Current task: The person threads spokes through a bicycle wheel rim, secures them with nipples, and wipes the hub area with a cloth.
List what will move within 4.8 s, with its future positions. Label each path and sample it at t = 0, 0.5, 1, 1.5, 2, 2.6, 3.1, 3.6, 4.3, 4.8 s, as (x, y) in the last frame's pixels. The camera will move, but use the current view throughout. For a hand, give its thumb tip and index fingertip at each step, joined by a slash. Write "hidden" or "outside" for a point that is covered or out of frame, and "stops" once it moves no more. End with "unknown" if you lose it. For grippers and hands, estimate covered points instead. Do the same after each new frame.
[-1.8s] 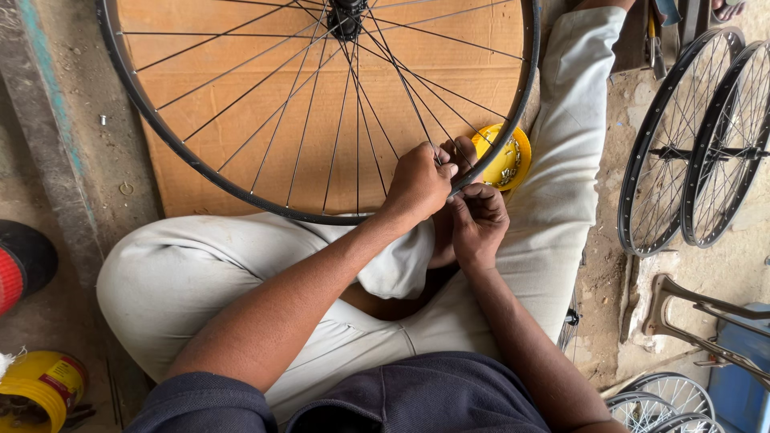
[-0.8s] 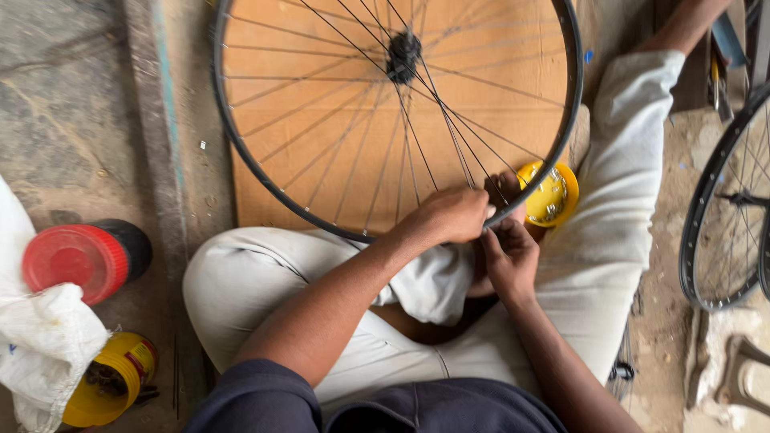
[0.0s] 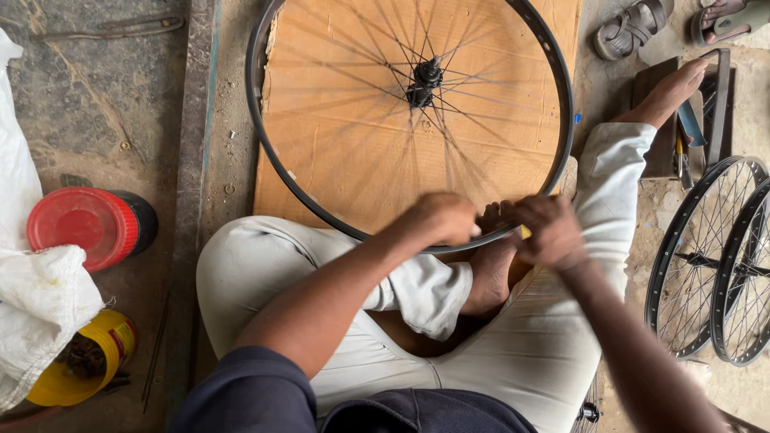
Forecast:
black spoked bicycle wheel: (423, 82) (420, 89) (441, 90) (428, 75) (402, 87) (401, 82) (411, 64) (426, 72) (460, 70) (468, 71)
left hand: (462, 237)/(459, 233) (458, 133)/(462, 140) (463, 141)/(456, 162) (481, 197)/(483, 196) (491, 201)/(488, 196) (490, 201)/(485, 198) (497, 204)/(480, 193) (503, 210)/(480, 193) (507, 199)/(495, 183) (491, 191)/(477, 179)
right hand: (507, 231)/(505, 205) (496, 208)/(493, 204) (477, 229)/(475, 236) (553, 201)/(552, 198) (509, 228)/(515, 222) (499, 225)/(515, 217) (501, 222)/(518, 212) (557, 215)/(558, 206) (522, 234)/(534, 219) (507, 239)/(517, 210)

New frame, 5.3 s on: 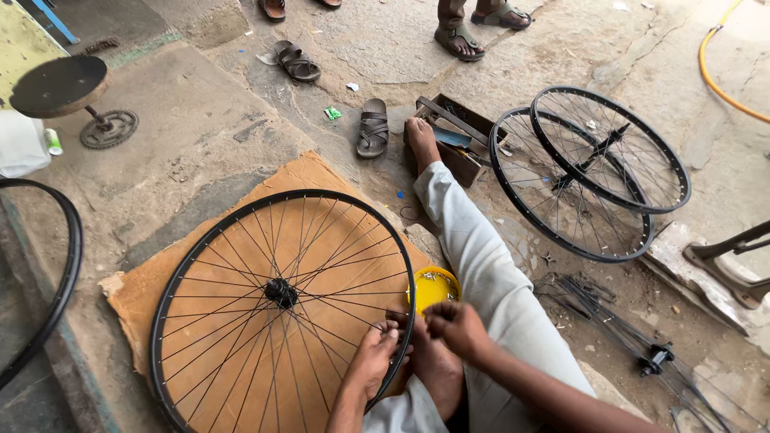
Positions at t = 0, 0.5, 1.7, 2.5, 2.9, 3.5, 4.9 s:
black spoked bicycle wheel: (280, 292) (257, 311) (260, 305) (263, 307) (265, 296) (270, 294) (292, 269)
left hand: (392, 327)/(396, 328) (383, 335)/(376, 332) (384, 330)/(372, 326) (384, 332)/(374, 332) (389, 324)/(387, 339) (395, 335)/(393, 338) (382, 319)/(377, 342)
right hand: (430, 315)/(428, 310) (402, 344)/(405, 335) (401, 343)/(406, 335) (403, 340)/(403, 336) (403, 342)/(401, 340) (403, 343)/(404, 345) (412, 362)/(405, 351)

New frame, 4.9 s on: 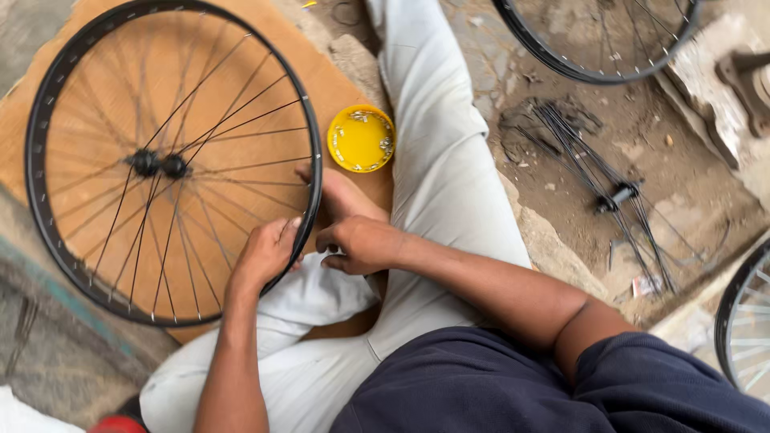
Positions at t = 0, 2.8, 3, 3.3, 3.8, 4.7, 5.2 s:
black spoked bicycle wheel: (160, 165) (27, 329) (50, 274) (55, 253) (104, 259) outside outside
round silver spoke wrench: hidden hidden (173, 281) (175, 283) (193, 282) (102, 357) (32, 414)
left hand: (299, 218)/(296, 241) outside outside (51, 425)/outside outside outside outside
right hand: (328, 269)/(323, 256) (93, 254)/(117, 244) (121, 268)/(145, 265) (117, 268)/(146, 276) (137, 251)/(148, 271) (247, 146)/(238, 128) (64, 431)/(7, 388)

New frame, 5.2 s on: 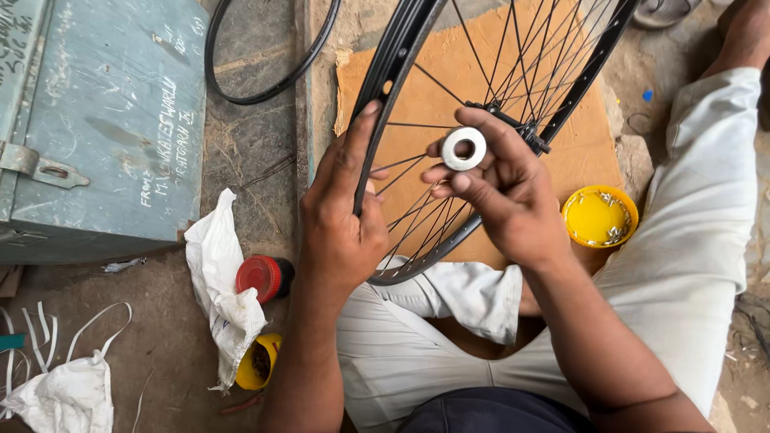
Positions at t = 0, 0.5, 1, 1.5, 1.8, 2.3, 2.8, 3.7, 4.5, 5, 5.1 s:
black spoked bicycle wheel: (511, 125) (487, 122) (479, 118) (478, 124) (481, 135) (497, 131) (487, 124) (497, 129) (501, 131) (490, 121) (490, 130)
round silver spoke wrench: (463, 149) (449, 160) (411, 144) (398, 160) (390, 161) (383, 167) (396, 167) (370, 163) (404, 166) (373, 183) (369, 179)
left hand: (368, 185)/(371, 108) (362, 200)/(359, 132) (384, 208)/(359, 148) (380, 201)/(373, 149) (371, 198)/(365, 148) (361, 205)/(357, 156) (366, 202)/(360, 155) (347, 210)/(347, 160) (336, 212)/(337, 181) (339, 210)/(341, 177) (338, 209)/(342, 176)
right hand: (470, 172)/(465, 126) (428, 184)/(451, 132) (391, 159)/(416, 125) (404, 159)/(403, 133) (395, 180)/(387, 157) (381, 180)/(368, 139) (396, 184)/(378, 137) (373, 178)/(366, 137) (406, 183)/(413, 155) (376, 179)/(374, 155) (379, 203)/(377, 176)

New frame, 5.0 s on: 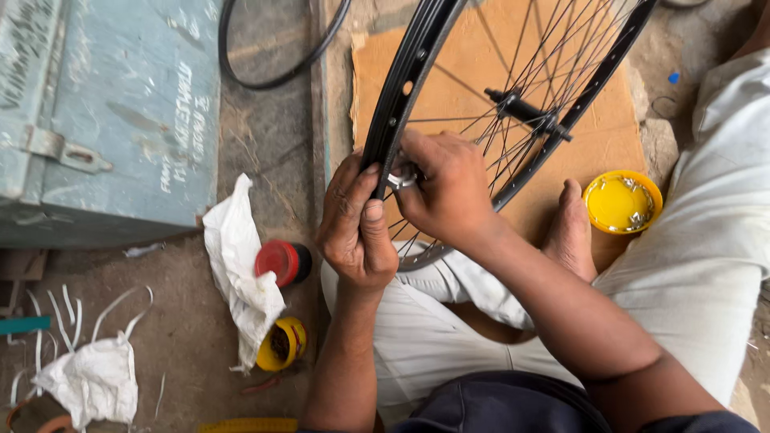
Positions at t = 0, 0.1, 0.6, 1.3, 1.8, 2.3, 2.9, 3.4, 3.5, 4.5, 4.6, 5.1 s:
black spoked bicycle wheel: (527, 113) (527, 122) (530, 124) (526, 121) (530, 128) (515, 121) (520, 124) (520, 123) (514, 120) (527, 116) stops
round silver spoke wrench: (402, 177) (401, 172) (406, 176) (409, 169) (408, 176) (400, 172) (380, 165) (386, 166) (376, 164) (389, 163) (385, 157) (386, 167)
left hand: (371, 204)/(372, 171) (371, 203)/(374, 170) (374, 199)/(378, 168) (372, 196)/(374, 163) (378, 198)/(381, 166) (376, 201)/(377, 170) (366, 207)/(353, 152) (358, 206)/(349, 154) (359, 208)/(350, 159) (364, 200)/(360, 149) (363, 201)/(358, 150) (365, 208)/(359, 155)
right hand: (405, 172)/(404, 149) (410, 196)/(409, 170) (416, 191)/(408, 145) (400, 191)/(402, 140) (410, 174)/(402, 140) (404, 197)/(403, 148) (391, 157)/(388, 157) (383, 187)/(381, 143) (384, 190)/(379, 140) (393, 175)/(396, 143) (389, 186)/(389, 139) (388, 178)/(386, 146)

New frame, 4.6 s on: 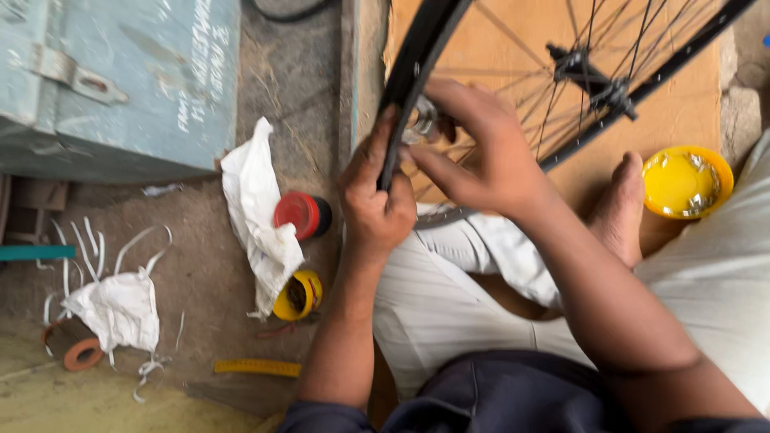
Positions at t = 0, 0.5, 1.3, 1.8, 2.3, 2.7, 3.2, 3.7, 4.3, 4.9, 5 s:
black spoked bicycle wheel: (591, 81) (591, 86) (585, 81) (583, 69) (592, 72) (589, 79) (626, 72) (622, 101) (620, 82) (609, 72) (608, 67)
round silver spoke wrench: (420, 119) (420, 131) (422, 134) (417, 129) (426, 131) (431, 135) (554, 121) (461, 133) (450, 126) (448, 92) (479, 123)
left hand: (390, 167)/(392, 108) (391, 175)/(392, 115) (405, 174)/(389, 116) (399, 168)/(383, 112) (402, 174)/(390, 117) (403, 168)/(394, 110) (463, 180)/(463, 118) (420, 171)/(430, 107) (410, 170)/(413, 109) (422, 163)/(407, 114) (428, 168)/(409, 120)
right hand: (421, 153)/(427, 99) (420, 144)/(421, 106) (427, 139)/(430, 100) (421, 158)/(427, 101) (432, 145)/(427, 97) (429, 152)/(437, 107) (528, 136)/(545, 117) (453, 134)/(458, 89) (452, 125)/(448, 76) (448, 140)/(461, 110) (471, 137)/(490, 109)

